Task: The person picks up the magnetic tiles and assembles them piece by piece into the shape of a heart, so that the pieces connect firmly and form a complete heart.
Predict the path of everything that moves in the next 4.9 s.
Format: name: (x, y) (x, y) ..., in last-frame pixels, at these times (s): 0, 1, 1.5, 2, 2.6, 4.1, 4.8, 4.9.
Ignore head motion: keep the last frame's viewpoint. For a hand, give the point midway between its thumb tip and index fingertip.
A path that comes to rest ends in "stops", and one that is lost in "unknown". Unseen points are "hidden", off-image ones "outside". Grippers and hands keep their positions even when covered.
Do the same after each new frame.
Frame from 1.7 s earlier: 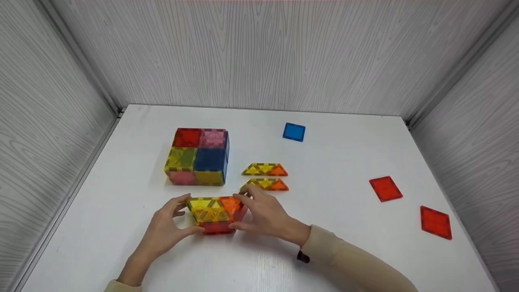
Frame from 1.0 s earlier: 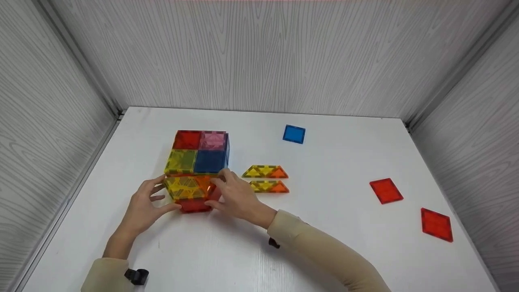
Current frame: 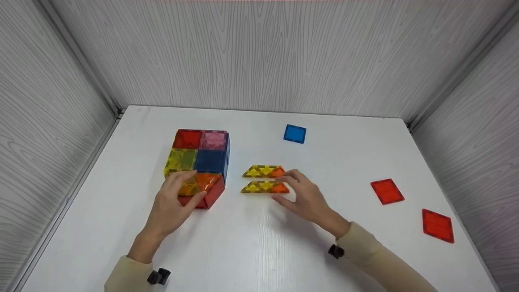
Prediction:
yellow and orange trapezoid tile panel: (265, 187) (265, 187) (267, 188) (268, 192) (274, 200) (284, 205) stops
red square magnetic tile: (387, 191) (387, 191) (383, 190) (361, 182) (322, 187) (305, 193) stops
left hand: (197, 181) (249, 182) (252, 182) (253, 187) (258, 194) (271, 197) stops
right hand: (270, 185) (374, 177) (371, 182) (351, 175) (315, 180) (298, 189) stops

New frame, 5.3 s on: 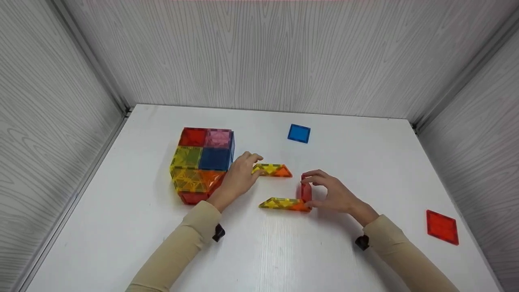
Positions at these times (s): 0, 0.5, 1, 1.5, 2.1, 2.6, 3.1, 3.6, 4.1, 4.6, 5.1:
yellow and orange trapezoid tile panel: (271, 170) (274, 173) (283, 178) (280, 177) (273, 171) stops
red square magnetic tile: (443, 227) (443, 227) (443, 227) (443, 227) (443, 227) (443, 227) (428, 217) (395, 199) (385, 195) (379, 193) (357, 186)
left hand: (261, 163) (265, 166) (274, 173) (268, 171) stops
right hand: (299, 189) (298, 188) (296, 188) (301, 187) (374, 193) (429, 213) (420, 214) (386, 197) (380, 192) (370, 191) (349, 184)

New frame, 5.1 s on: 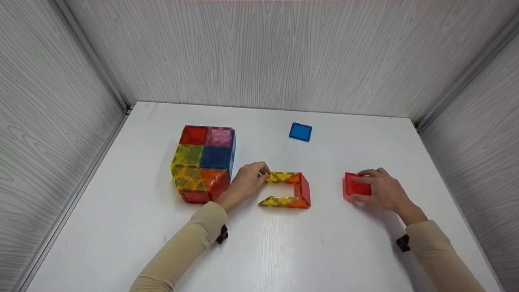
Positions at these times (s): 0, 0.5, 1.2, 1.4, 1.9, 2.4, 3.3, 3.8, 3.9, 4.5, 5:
red square magnetic tile: (358, 185) (321, 176) (284, 185) stops
blue square magnetic tile: (301, 132) (301, 132) (301, 132) (301, 132) (301, 132) (301, 132) (313, 146) (318, 156) (317, 156) (317, 157) (321, 158)
right hand: (350, 183) (312, 176) (277, 183) (277, 183) (292, 162) (301, 146) (310, 159) (315, 166) (316, 163) (313, 158) (317, 160)

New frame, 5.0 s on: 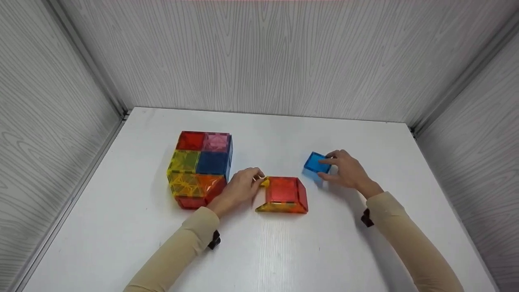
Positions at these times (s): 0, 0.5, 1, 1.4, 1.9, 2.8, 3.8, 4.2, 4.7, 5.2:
yellow and orange trapezoid tile panel: (266, 182) (266, 182) hidden hidden hidden hidden hidden (286, 185) stops
red square magnetic tile: (283, 190) (283, 190) (283, 190) (283, 190) (283, 190) (283, 190) (287, 193) (289, 198) (290, 205) (294, 206)
blue square magnetic tile: (318, 164) (306, 167) (291, 186) (288, 188) (280, 189) (261, 190) (264, 194) (266, 198) (266, 199) (267, 195)
left hand: (261, 176) (266, 166) (286, 182) (284, 186) (280, 185) (261, 189) (264, 191) (265, 192) (271, 183) (273, 186)
right hand: (314, 165) (304, 170) (290, 188) (291, 187) (288, 185) (293, 188) (297, 183) (295, 186) stops

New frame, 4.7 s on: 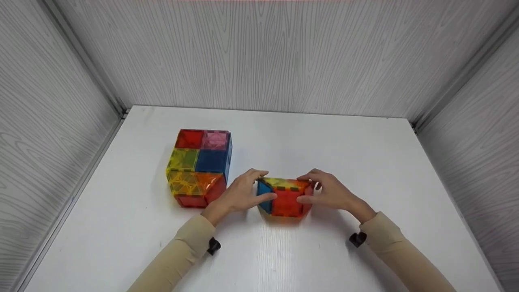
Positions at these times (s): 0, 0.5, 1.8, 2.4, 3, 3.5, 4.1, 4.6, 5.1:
multicolored square box of magnetic tiles: (200, 154) (200, 154) (200, 154) (200, 154) (202, 154) (219, 155) (226, 156) (233, 159) (233, 160)
yellow, orange and red trapezoid tile box: (197, 188) (197, 188) (197, 188) (197, 188) (197, 188) (215, 191) (224, 192) (237, 195) (235, 195)
yellow and orange trapezoid tile panel: (285, 184) (287, 185) (286, 181) (276, 172) (269, 161) (265, 158) (263, 156) (269, 150) (268, 150)
red square magnetic tile: (287, 204) (290, 205) (298, 195) hidden hidden hidden hidden hidden hidden
blue square magnetic tile: (265, 197) (265, 193) (276, 202) (271, 196) (266, 184) (264, 181) (262, 180) (273, 172) (276, 168)
left hand: (270, 181) (272, 183) (244, 166) (179, 148) (181, 151) (199, 152) (209, 153) (214, 162) (219, 145)
right hand: (293, 186) (294, 186) (289, 185) (281, 176) (272, 164) (269, 162) (266, 160) (271, 160) (249, 188)

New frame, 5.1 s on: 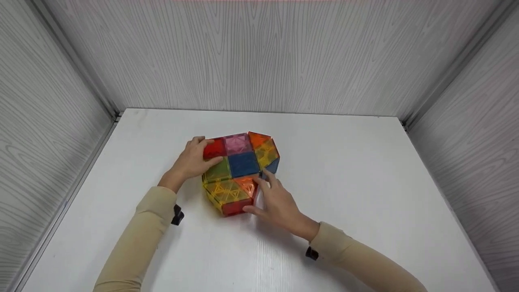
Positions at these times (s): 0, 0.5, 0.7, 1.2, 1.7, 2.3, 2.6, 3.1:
multicolored square box of magnetic tiles: (229, 160) (230, 161) (232, 163) (240, 166) (240, 166) (258, 174) stops
yellow, orange and red trapezoid tile box: (232, 195) (240, 195) (248, 193) (271, 185) (270, 184) (295, 169) (293, 164) (293, 164)
yellow and orange trapezoid tile panel: (264, 149) (263, 146) (262, 143) (258, 137) (258, 137) (250, 139) stops
blue square magnetic tile: (272, 167) (273, 161) (274, 156) (276, 147) (276, 146) hidden hidden hidden
left hand: (214, 146) (213, 151) (214, 156) (217, 169) (220, 164) (242, 187) (237, 169) (240, 157)
right hand: (245, 188) (254, 184) (264, 180) (281, 174) (265, 191) (299, 172) (290, 180) (280, 182)

